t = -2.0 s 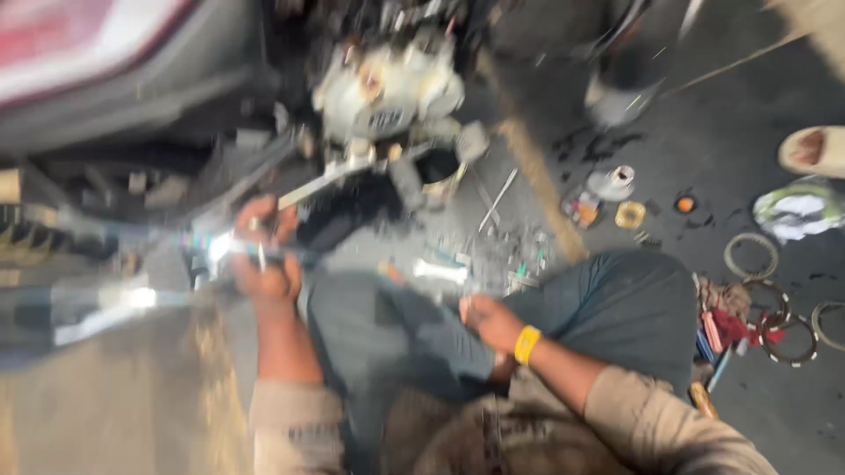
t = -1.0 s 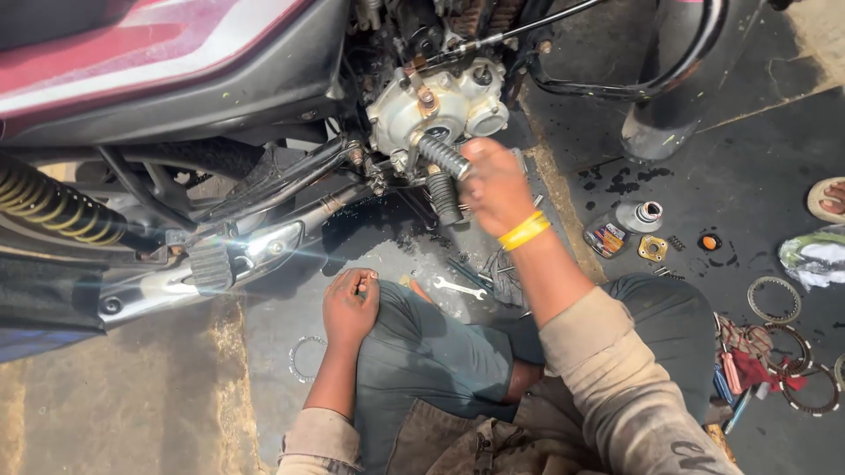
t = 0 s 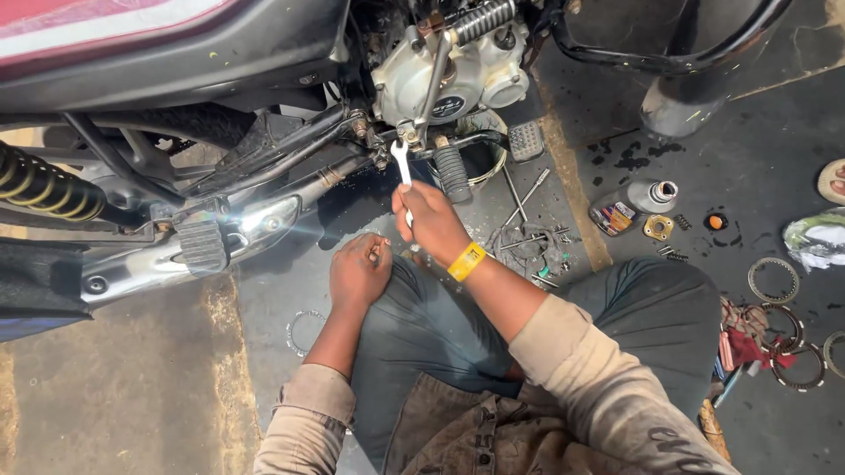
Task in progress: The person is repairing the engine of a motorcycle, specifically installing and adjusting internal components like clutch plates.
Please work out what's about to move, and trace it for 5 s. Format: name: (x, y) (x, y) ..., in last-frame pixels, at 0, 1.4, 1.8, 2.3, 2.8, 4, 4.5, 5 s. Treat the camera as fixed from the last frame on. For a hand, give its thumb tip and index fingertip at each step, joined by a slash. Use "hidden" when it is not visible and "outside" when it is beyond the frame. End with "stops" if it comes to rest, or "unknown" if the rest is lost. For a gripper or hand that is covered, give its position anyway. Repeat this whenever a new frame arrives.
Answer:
kick-start lever with ribbed rubber grip: (446, 53) (471, 44) (412, 107) (338, 186) (298, 151) hidden (392, 182) (306, 202)
silver open-ended wrench: (405, 178) hidden hidden (466, 275) stops
grey cloth rag: hidden hidden hidden hidden hidden (463, 41) (351, 262) (259, 293)
left hand: (386, 244)/(381, 247) (463, 76)/(525, 6) (456, 54)/outside (266, 207)/(326, 220) (374, 238)/(364, 215) (507, 136)/(498, 96) (352, 238)/(356, 231) (242, 283)/(245, 255)
right hand: (401, 191)/(397, 213) (371, 100)/(354, 105) (340, 174)/(333, 176) (506, 349)/(527, 363) (505, 302)/(500, 285) (539, 277)/(539, 266) (509, 294)/(509, 288) (524, 280)/(521, 279)

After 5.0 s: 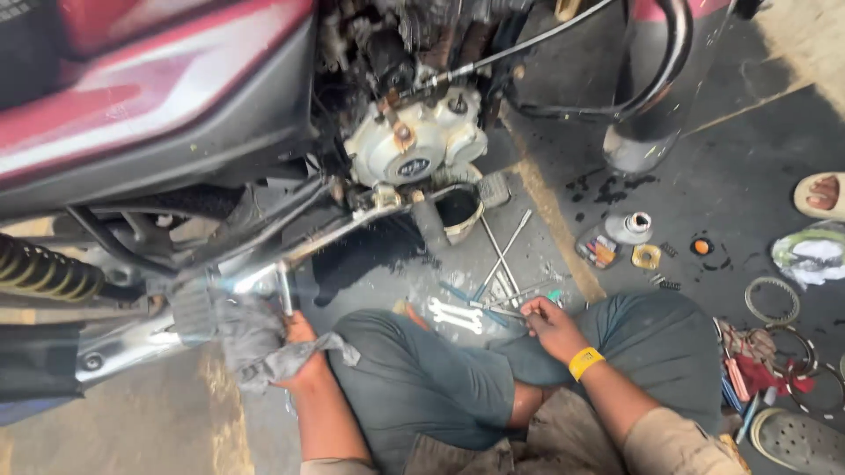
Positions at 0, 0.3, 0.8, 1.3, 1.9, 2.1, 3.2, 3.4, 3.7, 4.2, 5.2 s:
kick-start lever with ribbed rubber grip: (301, 251) (429, 120) stops
grey cloth rag: (264, 343) (310, 329) (374, 137) (401, 199) (399, 197) (425, 258) (534, 332) (493, 354) (548, 319) (485, 252) (530, 309)
left hand: (248, 334)/(251, 307) (264, 326)/(297, 305) (442, 150)/(415, 144) (412, 197)/(394, 189) (404, 184)/(369, 162) (403, 257)/(400, 257) (526, 413)/(516, 366) (504, 375)/(494, 340) (505, 363)/(519, 335) (455, 226)/(452, 201) (523, 365)/(517, 335)
right hand: (524, 315)/(520, 314) (503, 334)/(503, 332) (503, 334)/(502, 330) (493, 337)/(491, 334) (496, 338)/(493, 333) (497, 338)/(494, 303) (550, 324)/(544, 304) (504, 354)/(509, 327) (559, 350)/(546, 314) (524, 380)/(511, 358) (523, 335)/(517, 308)

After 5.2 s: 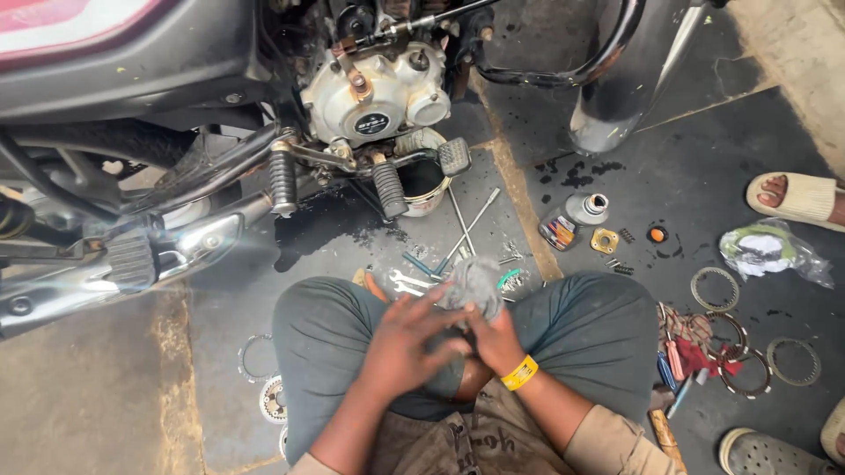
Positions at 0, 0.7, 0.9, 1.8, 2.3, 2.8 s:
grey cloth rag: (473, 286) (423, 258) (470, 374) (473, 324) (474, 306) (467, 317)
left hand: (453, 340)/(448, 310) (357, 284)/(355, 286) (392, 238)/(393, 230) (413, 69)/(430, 69) (437, 87)/(447, 74) (313, 404)/(298, 379)
right hand: (462, 312)/(460, 286) (448, 263)/(424, 240) (488, 368)/(466, 348) (472, 323)/(465, 308) (481, 302)/(482, 277) (468, 315)/(463, 306)

